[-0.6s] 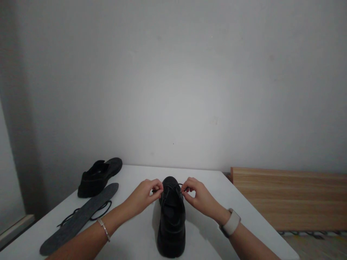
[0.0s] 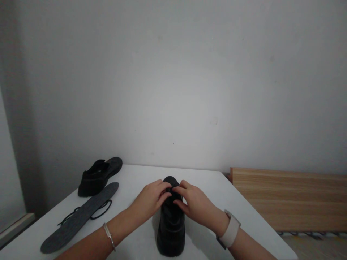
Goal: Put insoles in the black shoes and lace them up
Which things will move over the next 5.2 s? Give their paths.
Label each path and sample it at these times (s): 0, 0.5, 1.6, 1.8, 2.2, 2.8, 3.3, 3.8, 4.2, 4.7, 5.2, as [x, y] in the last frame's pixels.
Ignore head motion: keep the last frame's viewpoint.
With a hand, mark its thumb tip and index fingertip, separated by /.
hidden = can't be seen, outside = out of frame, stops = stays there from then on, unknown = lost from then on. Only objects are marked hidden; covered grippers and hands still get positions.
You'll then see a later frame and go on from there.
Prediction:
black shoelace: [172, 190] [174, 187] [177, 184] [177, 187] [177, 184] [179, 183] [177, 182] [179, 192] [177, 189] [179, 190] [176, 189]
left hand: [168, 194]/[172, 191] [169, 185]/[172, 189] [175, 186]/[178, 188] [171, 184]/[176, 187] [168, 193]/[170, 201] [181, 183]/[179, 183] [179, 182]/[176, 188] [177, 191]/[177, 189] [171, 189]/[177, 184] [175, 185]/[179, 186] [172, 190]/[174, 192]
right hand: [177, 201]/[172, 194] [178, 188]/[175, 191] [176, 174]/[173, 181] [174, 181]/[173, 188] [181, 178]/[181, 182] [181, 177]/[180, 180] [179, 181]/[179, 185] [184, 198]/[185, 202] [177, 183]/[175, 184] [175, 184]/[175, 189] [178, 189]/[177, 188]

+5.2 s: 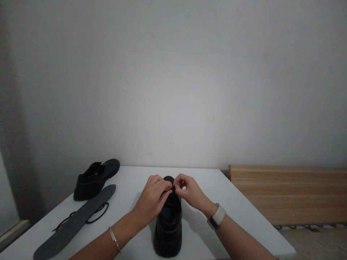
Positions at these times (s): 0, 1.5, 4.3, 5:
black shoe: [168, 220] [221, 182] [211, 178] [211, 178]
black shoe: [95, 180] [94, 177] [159, 207] [171, 225]
gray insole: [76, 222] [76, 222] [183, 203] [190, 199]
black shoelace: [173, 188] [219, 170] stops
left hand: [170, 190]/[171, 191] [92, 173]/[89, 173] outside/[182, 245] [171, 188]/[171, 191]
right hand: [176, 189]/[175, 188] [227, 184]/[227, 184] [179, 210]/[184, 203] [205, 209]/[204, 216]

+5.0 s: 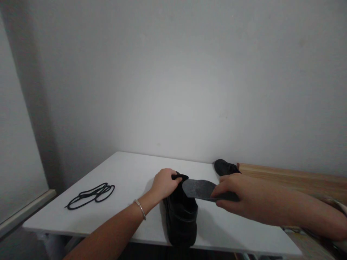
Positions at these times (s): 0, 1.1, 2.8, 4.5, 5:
gray insole: [206, 190] [184, 193] hidden hidden hidden
left hand: [181, 178]/[180, 180] [180, 173]/[173, 182] [180, 173]/[176, 179] [180, 170]/[180, 175] [178, 170]/[177, 174]
right hand: [219, 201]/[216, 207] [191, 197]/[191, 198] unknown

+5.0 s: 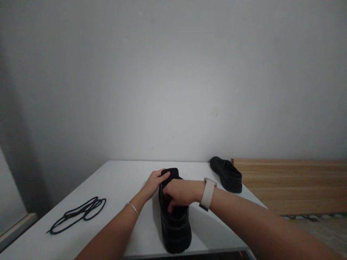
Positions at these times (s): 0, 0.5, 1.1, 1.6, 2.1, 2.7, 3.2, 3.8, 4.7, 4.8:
black shoe: [175, 214] [171, 209] stops
black shoelace: [78, 214] [78, 214] [78, 214] [78, 214] [99, 198] [149, 190] [156, 190] [160, 205] [155, 228] [154, 224]
left hand: [172, 173]/[172, 177] [168, 171]/[170, 176] [164, 167]/[174, 184] [84, 194]/[82, 197] [100, 191]/[94, 194] [155, 177]/[151, 178] [155, 185]/[156, 189] [168, 187]/[161, 198] [144, 159]/[148, 164] [124, 149]/[129, 148]
right hand: [170, 206]/[170, 201] [178, 190]/[172, 171] [174, 187]/[173, 183] [183, 179]/[179, 180] [171, 187]/[167, 191] [142, 194]/[143, 188] [155, 187]/[155, 185] [165, 184]/[158, 179] [184, 158]/[183, 163] [200, 147]/[200, 152]

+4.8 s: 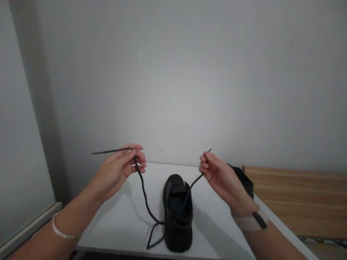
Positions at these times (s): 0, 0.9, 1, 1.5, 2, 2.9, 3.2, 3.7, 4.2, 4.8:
black shoe: [178, 213] [178, 213] [178, 213] [178, 213] [178, 213] [180, 201] [179, 203] [179, 199] [177, 186] [177, 186]
black shoelace: [162, 222] [166, 180] [169, 176] [175, 175] [177, 177] [178, 173] [179, 177] [179, 175] [179, 167] [180, 161]
left hand: [137, 152]/[141, 151] [121, 154]/[124, 151] [122, 154]/[125, 150] [166, 175]/[167, 177] [164, 188]/[166, 190] [175, 178]/[172, 186] [171, 184]/[171, 186] [175, 178]/[175, 179] [181, 159]/[177, 161] [178, 155]/[175, 157]
right hand: [206, 153]/[207, 157] [233, 158]/[234, 158] [233, 157]/[234, 157] [189, 178]/[190, 181] [188, 183]/[190, 188] [183, 180]/[179, 181] [186, 186]/[181, 190] [182, 176]/[179, 176] [179, 162]/[180, 163] [188, 151]/[187, 151]

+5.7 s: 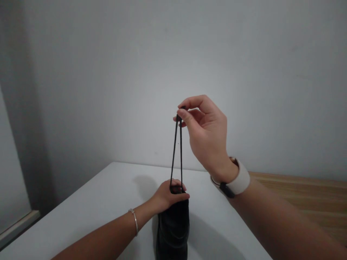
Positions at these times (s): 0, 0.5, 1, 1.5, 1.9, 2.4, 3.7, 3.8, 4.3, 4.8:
black shoelace: [177, 150] [176, 155] [186, 162] [176, 183] [174, 190] [177, 189] [175, 191] stops
left hand: [190, 197]/[185, 191] [187, 196]/[182, 182] [202, 138]/[201, 141] [143, 120]/[151, 127] [122, 163]/[124, 167] [160, 193]/[163, 196] [162, 196]/[166, 196] [162, 196]/[166, 196] [163, 196]/[167, 196] [172, 195]/[170, 200]
right hand: [178, 109]/[179, 110] [181, 105]/[178, 103] [196, 108]/[197, 108] [235, 130]/[238, 132] [233, 171]/[233, 171] [186, 192]/[185, 192] [186, 193]/[186, 195] [186, 194]/[187, 196] [186, 194]/[185, 195] [182, 191]/[179, 196]

